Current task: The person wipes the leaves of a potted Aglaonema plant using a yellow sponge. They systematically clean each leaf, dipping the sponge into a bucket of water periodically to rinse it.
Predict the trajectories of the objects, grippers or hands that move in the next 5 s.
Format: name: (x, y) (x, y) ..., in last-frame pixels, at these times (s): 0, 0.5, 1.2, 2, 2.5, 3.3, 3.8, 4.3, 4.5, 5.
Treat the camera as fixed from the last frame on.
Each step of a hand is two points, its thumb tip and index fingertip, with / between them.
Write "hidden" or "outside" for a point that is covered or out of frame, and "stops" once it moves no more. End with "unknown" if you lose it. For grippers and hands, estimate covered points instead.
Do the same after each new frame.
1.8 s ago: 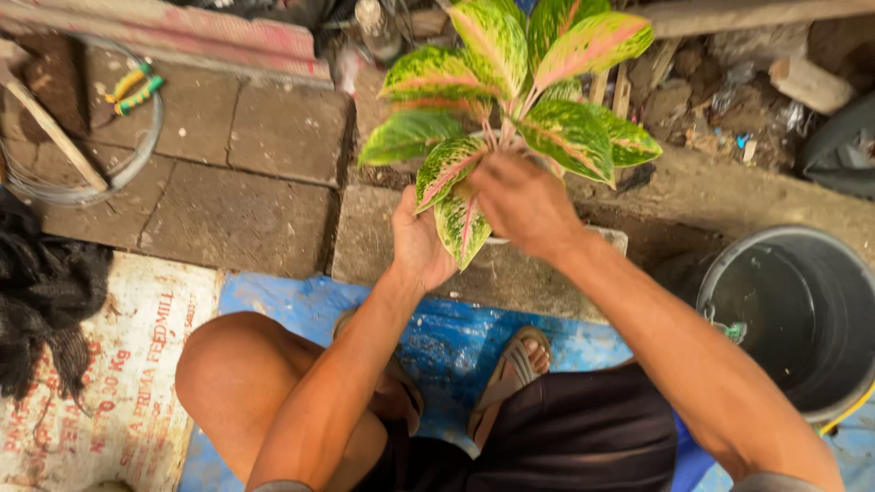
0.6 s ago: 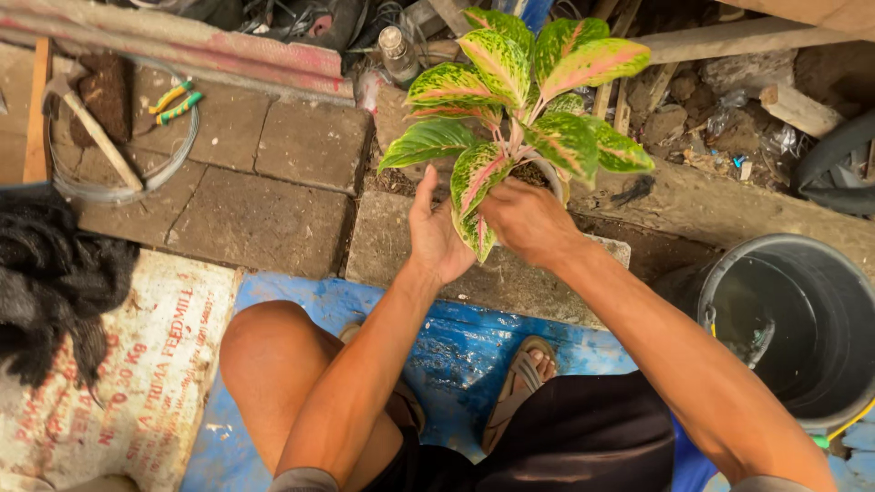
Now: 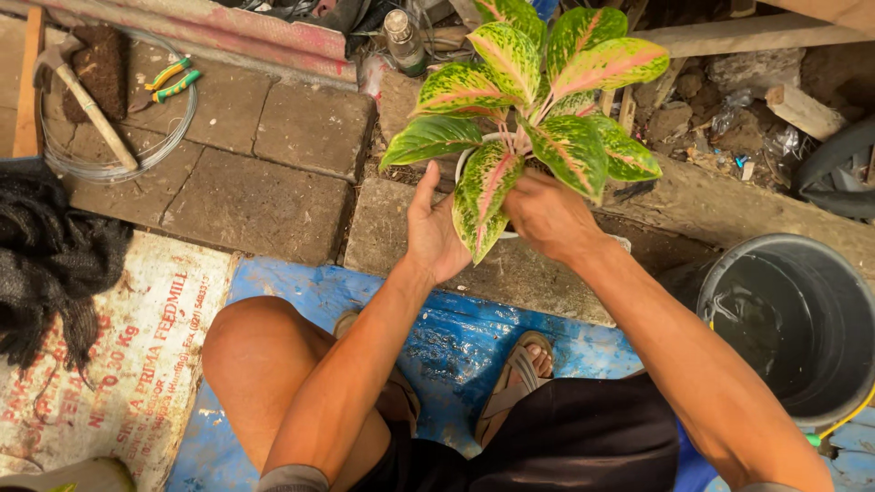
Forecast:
yellow sponge: hidden hidden (475, 229) (562, 195) (562, 200) (554, 196) (530, 191) (527, 177) (525, 171) (521, 155)
left hand: (428, 162)/(498, 165) (425, 159)/(491, 167) (425, 157)/(491, 158) (489, 228)/(489, 178) (497, 238)/(502, 192) (479, 207)/(508, 163) (488, 192)/(478, 191) (467, 166)/(493, 166) (472, 172)/(494, 174) (477, 170)/(501, 171)
right hand: (512, 213)/(515, 212) (492, 235)/(464, 212) (496, 246)/(475, 230) (573, 187)/(565, 164) (571, 192)/(556, 160) (562, 187)/(553, 158) (533, 188)/(535, 167) (515, 198)/(518, 198) (523, 195)/(524, 193) (531, 168)/(524, 140)

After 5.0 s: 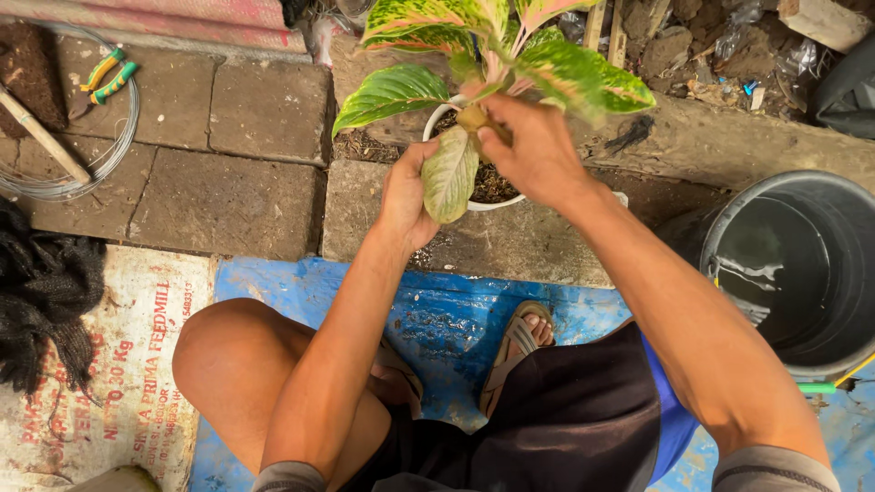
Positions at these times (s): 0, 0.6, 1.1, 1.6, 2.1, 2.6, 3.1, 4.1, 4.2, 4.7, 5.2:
yellow sponge: (474, 118) (476, 125) (478, 120) (476, 124) (470, 130) (481, 139) (468, 163) (442, 210) (452, 207) (507, 194) (509, 191)
left hand: (431, 140)/(458, 137) (430, 144)/(458, 136) (430, 141)/(459, 134) (431, 142)/(458, 134) (429, 142)/(458, 136) (428, 140)/(457, 136) (424, 144)/(456, 137) (424, 154)/(457, 140) (422, 153)/(456, 139) stops
right hand: (487, 130)/(475, 100) (461, 142)/(465, 99) (463, 139)/(469, 94) (457, 146)/(468, 96) (444, 158)/(462, 100) (470, 138)/(465, 100) (498, 152)/(498, 131) (466, 211)/(453, 199) (465, 195)/(454, 187) (512, 206)/(483, 174) (516, 202)/(502, 192)

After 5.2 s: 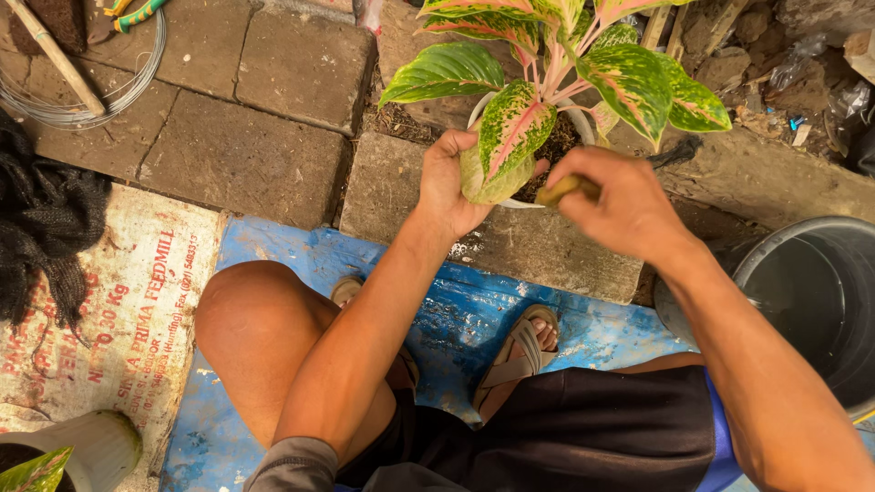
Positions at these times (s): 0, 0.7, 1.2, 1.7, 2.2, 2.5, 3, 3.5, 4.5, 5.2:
yellow sponge: (563, 189) (577, 209) (544, 153) (494, 194) (506, 195) (488, 208) (511, 223) (496, 211) (508, 222) hidden
left hand: (472, 137)/(518, 111) (490, 139)/(526, 114) (487, 142)/(510, 133) (489, 142)/(519, 145) (488, 145)/(511, 144) (479, 142)/(517, 138) (473, 140)/(517, 133) (480, 149)/(514, 145) (475, 150)/(500, 153) (535, 144)/(530, 99)
right hand: (569, 201)/(555, 188) (538, 205)/(554, 213) (530, 163)/(535, 141) (508, 200)/(496, 179) (528, 198)/(513, 179) (509, 213)/(493, 197) (524, 226)/(505, 209) (493, 228)/(484, 207) (516, 238)/(504, 217) (560, 124)/(576, 96)

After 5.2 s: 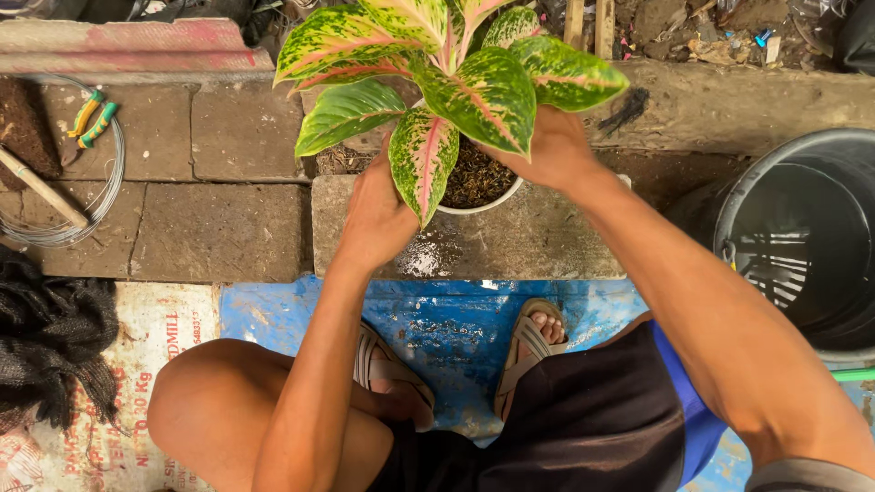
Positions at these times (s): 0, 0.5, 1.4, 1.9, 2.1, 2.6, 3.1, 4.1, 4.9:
yellow sponge: hidden hidden hidden hidden (555, 147) (511, 172) (439, 143) (406, 195) (490, 240)
left hand: (435, 174)/(422, 131) (427, 178)/(419, 156) (431, 188)/(427, 171) (425, 198)/(417, 155) (412, 191)/(420, 160) (379, 146)/(423, 129) (431, 213)/(438, 154) (349, 156)/(425, 140) (434, 191)/(415, 143)
right hand: (474, 138)/(485, 106) (475, 125)/(489, 143) (480, 120)/(496, 115) (518, 132)/(516, 102) (538, 156)/(536, 127) (505, 172)/(487, 147) (436, 145)/(427, 141) (435, 201)/(403, 183) (504, 256)/(481, 230)

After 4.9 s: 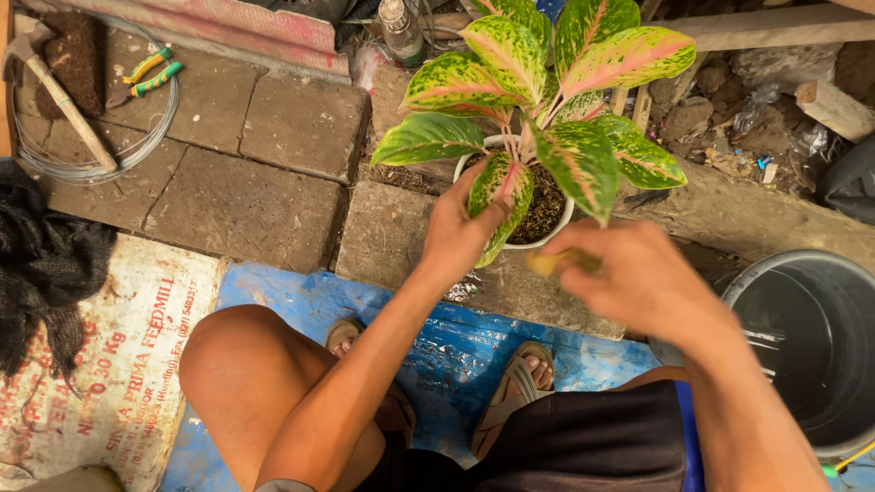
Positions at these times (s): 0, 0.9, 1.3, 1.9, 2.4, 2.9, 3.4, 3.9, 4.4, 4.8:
yellow sponge: (555, 261) (519, 176) (483, 199) (470, 209) (503, 274) (481, 188) (488, 193) (495, 197) (463, 227) (466, 220)
left hand: (503, 207)/(491, 161) (485, 198)/(489, 169) (463, 169)/(483, 152) (468, 171)/(493, 151) (467, 171)/(490, 145) (461, 172)/(481, 144) (451, 184)/(479, 169) (452, 180)/(484, 166) (460, 183)/(491, 165) (463, 182)/(493, 160)
right hand: (567, 278)/(548, 251) (530, 175)/(535, 159) (498, 200)/(488, 176) (487, 216)/(476, 191) (516, 272)/(504, 258) (496, 200)/(490, 180) (518, 189)/(509, 176) (512, 215)/(502, 196) (478, 247)/(467, 230) (479, 234)/(472, 216)

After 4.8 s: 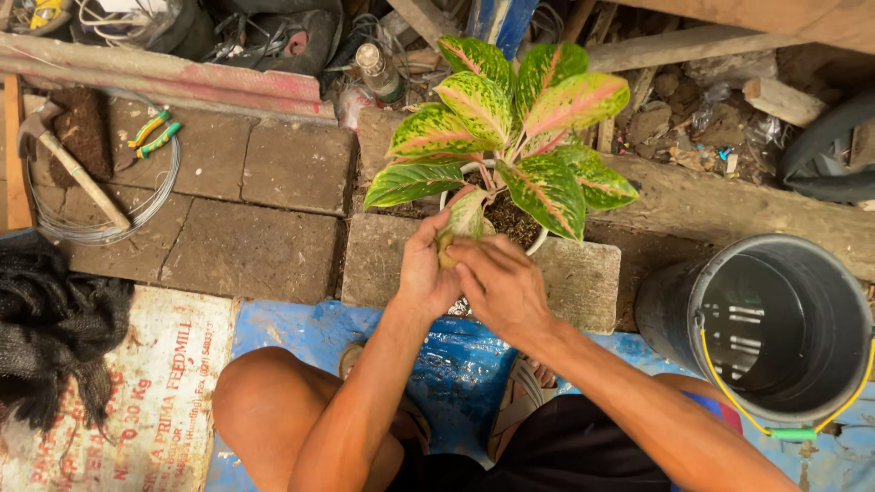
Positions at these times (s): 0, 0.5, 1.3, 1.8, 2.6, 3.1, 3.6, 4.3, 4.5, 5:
yellow sponge: (450, 251) (512, 341) (711, 175) (623, 161) (523, 223) (478, 233) (477, 234) (504, 240) (511, 235) (470, 249)
left hand: (445, 211)/(473, 187) (476, 227)/(486, 198) (510, 165)/(507, 175) (504, 199)/(515, 186) (491, 225)/(493, 192) (460, 199)/(495, 208) (468, 205)/(489, 211) (464, 212)/(487, 208) (465, 213)/(484, 205) (462, 217)/(485, 222)
right hand: (464, 263)/(455, 248) (527, 341)/(519, 330) (734, 167)/(740, 145) (641, 161)/(639, 126) (529, 222)/(527, 204) (498, 244)/(487, 225) (489, 254)/(479, 233) (522, 254)/(512, 235) (528, 248)/(520, 226) (488, 264)/(479, 244)

